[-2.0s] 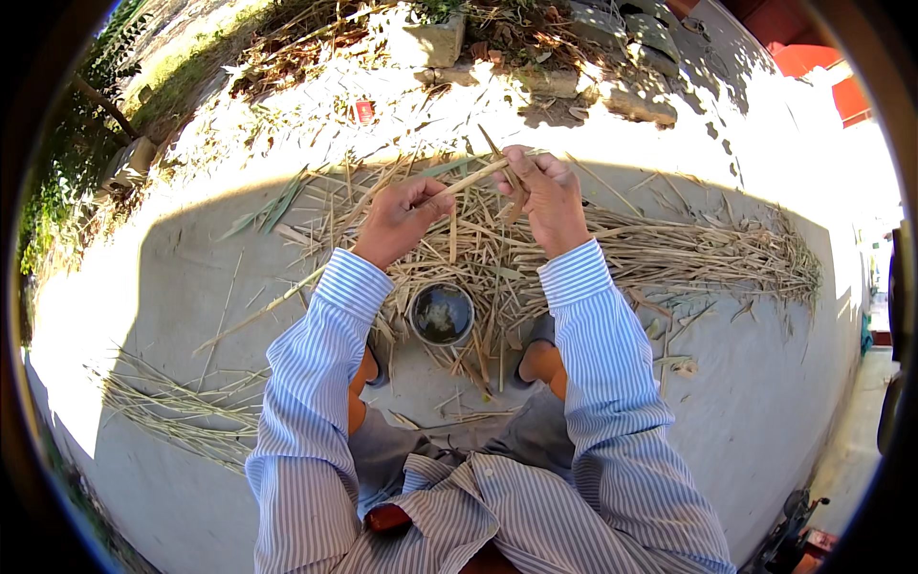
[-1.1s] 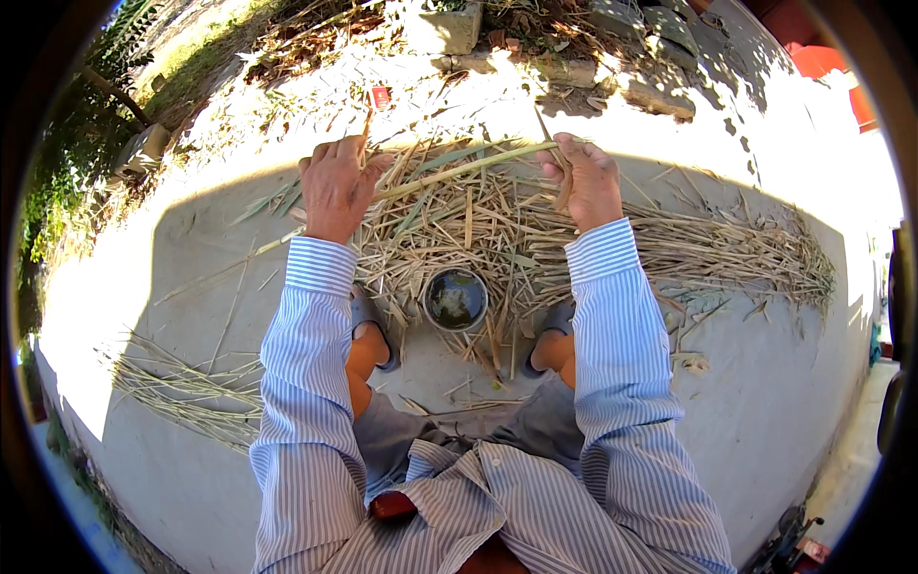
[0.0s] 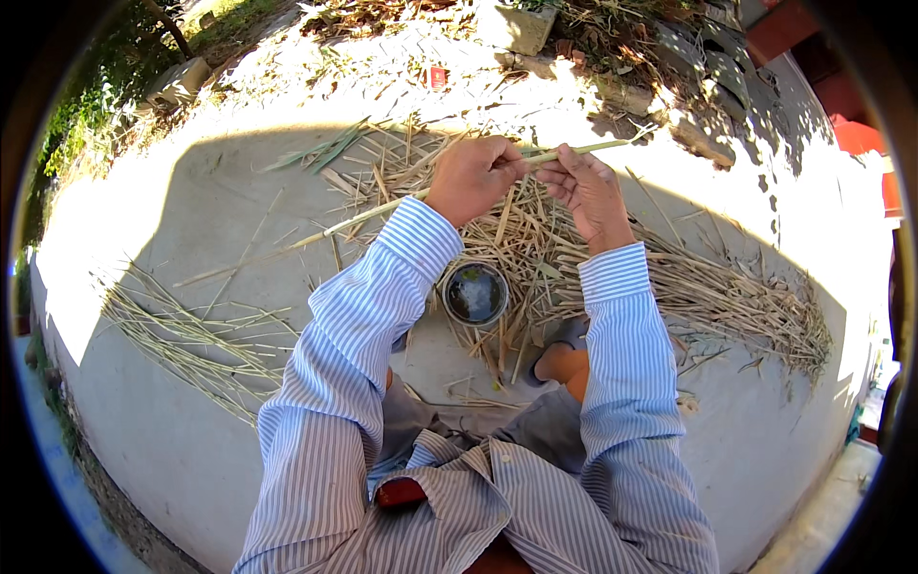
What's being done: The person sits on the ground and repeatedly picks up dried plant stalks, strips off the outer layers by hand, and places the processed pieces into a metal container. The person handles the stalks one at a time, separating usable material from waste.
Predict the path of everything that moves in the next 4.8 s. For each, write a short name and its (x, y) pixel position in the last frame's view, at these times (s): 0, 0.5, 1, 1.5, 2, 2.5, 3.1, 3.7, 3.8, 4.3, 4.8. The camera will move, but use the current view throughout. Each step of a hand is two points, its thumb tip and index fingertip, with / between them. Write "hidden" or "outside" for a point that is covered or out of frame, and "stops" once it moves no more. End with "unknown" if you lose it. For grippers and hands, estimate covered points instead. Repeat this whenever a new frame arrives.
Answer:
long pale green reed stalk: (416, 197) (465, 159) (495, 157) (565, 168) (591, 178) (581, 161) (605, 160) (621, 172) (613, 168) (607, 164) (523, 152)
left hand: (520, 169)/(512, 165) (460, 134)/(438, 134) (438, 162)/(428, 150) (489, 176)/(482, 172) (418, 106)/(416, 117) (488, 158)/(474, 140) (473, 156)/(460, 138) (436, 104)/(429, 110) (440, 90)/(429, 95) (461, 172)/(453, 158) (444, 152)/(435, 146)
right hand: (566, 147)/(555, 156) (638, 155)/(624, 147) (720, 184)/(712, 178) (630, 163)/(619, 154) (660, 169)/(647, 161) (687, 169)/(677, 168) (713, 184)/(704, 190) (701, 180)/(690, 191) (699, 179)/(688, 190) (668, 162)/(651, 176) (675, 166)/(663, 173)

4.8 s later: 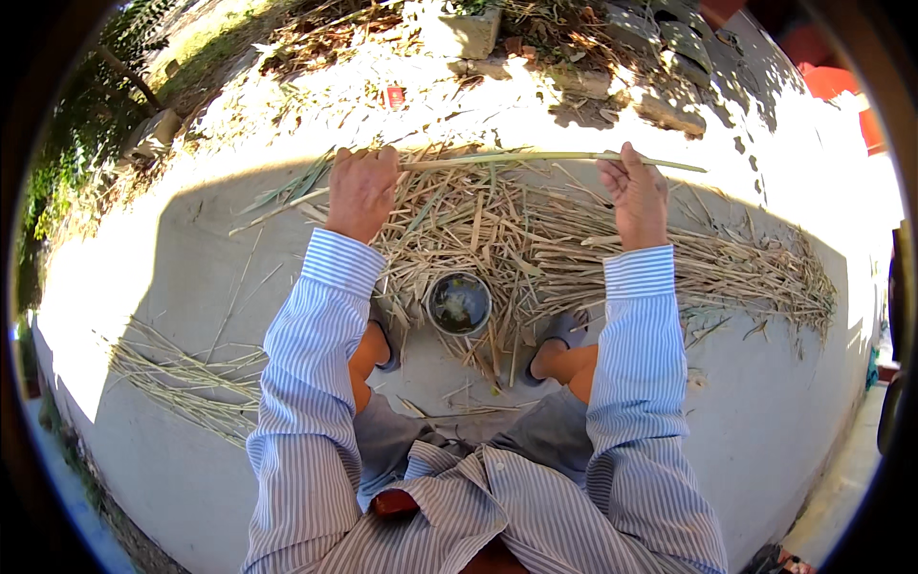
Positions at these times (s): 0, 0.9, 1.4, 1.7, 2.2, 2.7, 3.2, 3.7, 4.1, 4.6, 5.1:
long pale green reed stalk: (473, 159) (260, 279) (180, 428) hidden hidden hidden hidden hidden hidden hidden hidden
long tan reed stalk with dry leaves: hidden hidden hidden hidden hidden hidden (641, 291) (670, 273) (643, 214) (591, 185) (585, 162)
left hand: (398, 172)/(389, 168) (344, 260)/(343, 244) (151, 407)/(147, 400) (238, 399)/(226, 401) (412, 274)/(398, 261) (442, 316)/(449, 306) (483, 242)/(477, 236) (583, 249)/(569, 228) (528, 182)/(530, 175) (461, 152)/(451, 144) (446, 168)/(434, 154)
right hand: (630, 144)/(621, 154) (527, 214)/(503, 187) (556, 200)/(546, 191) (665, 188)/(642, 162) (620, 341)/(614, 344) (600, 358)/(596, 360) (627, 281)/(633, 296) (668, 262)/(663, 265) (693, 222)/(684, 219) (636, 183)/(620, 178) (643, 161)/(631, 157)

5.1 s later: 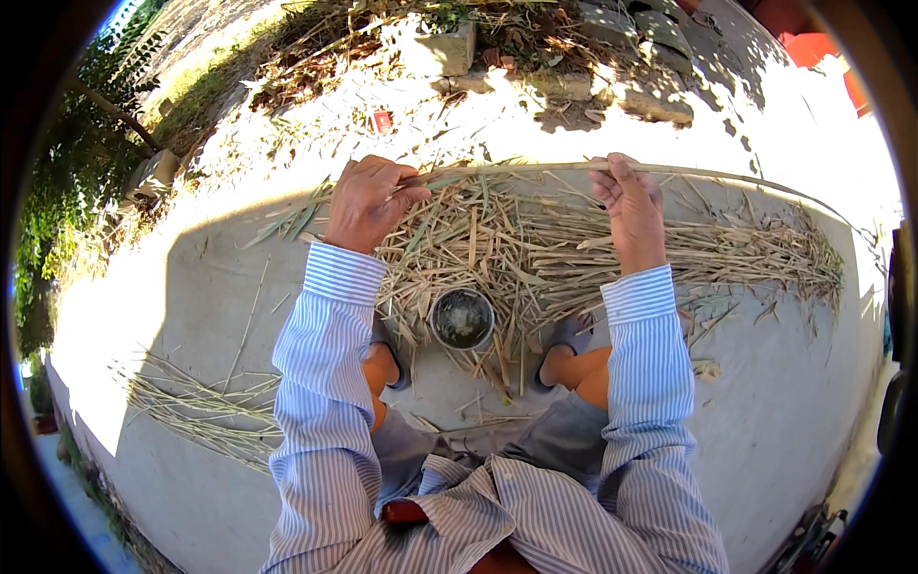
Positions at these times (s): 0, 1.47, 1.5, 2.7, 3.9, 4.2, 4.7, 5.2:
long tan reed stalk with dry leaves: (559, 166) (535, 170) (539, 170) (500, 170) (498, 176) (492, 181) (494, 167) (493, 173)
left hand: (425, 190)/(412, 178) (437, 203)/(429, 192) (438, 203)/(429, 191) (396, 179)/(384, 177) (363, 169)/(364, 174) (471, 202)/(458, 185) (435, 190)/(421, 176) (371, 147)/(361, 155)
right hand: (619, 158)/(607, 155) (582, 156)/(573, 152) (581, 157)/(572, 153) (580, 147)/(579, 153) (614, 159)/(606, 150) (521, 168)/(518, 166) (594, 147)/(582, 158) (580, 151)/(575, 166)

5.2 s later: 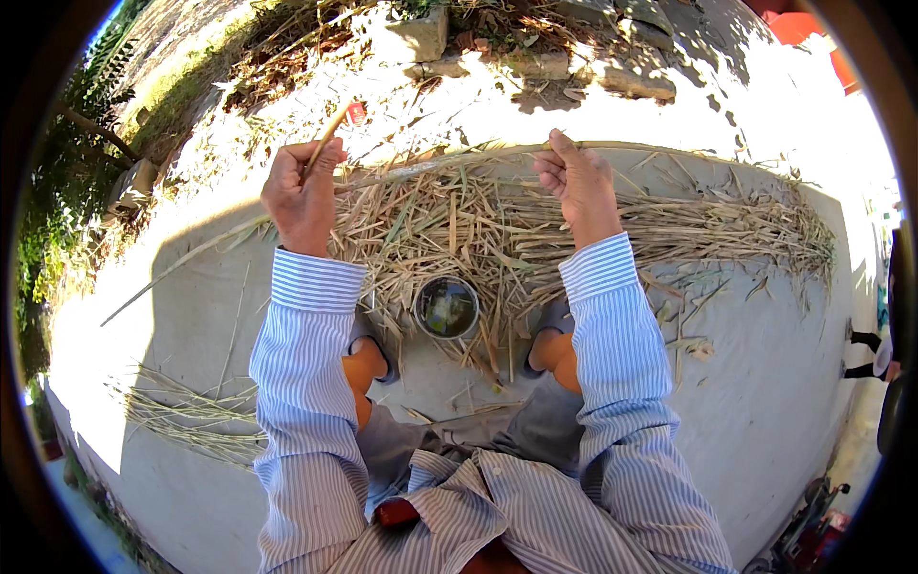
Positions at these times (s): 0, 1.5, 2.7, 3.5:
long tan reed stalk with dry leaves: (466, 158) (476, 164) (453, 182) (455, 157)
left hand: (335, 140)/(326, 149) (425, 196)/(418, 192) (334, 172)/(311, 166) (428, 176)/(417, 167)
right hand: (556, 130)/(552, 146) (560, 134)/(548, 141) (585, 135)/(572, 129) (499, 149)/(493, 142)

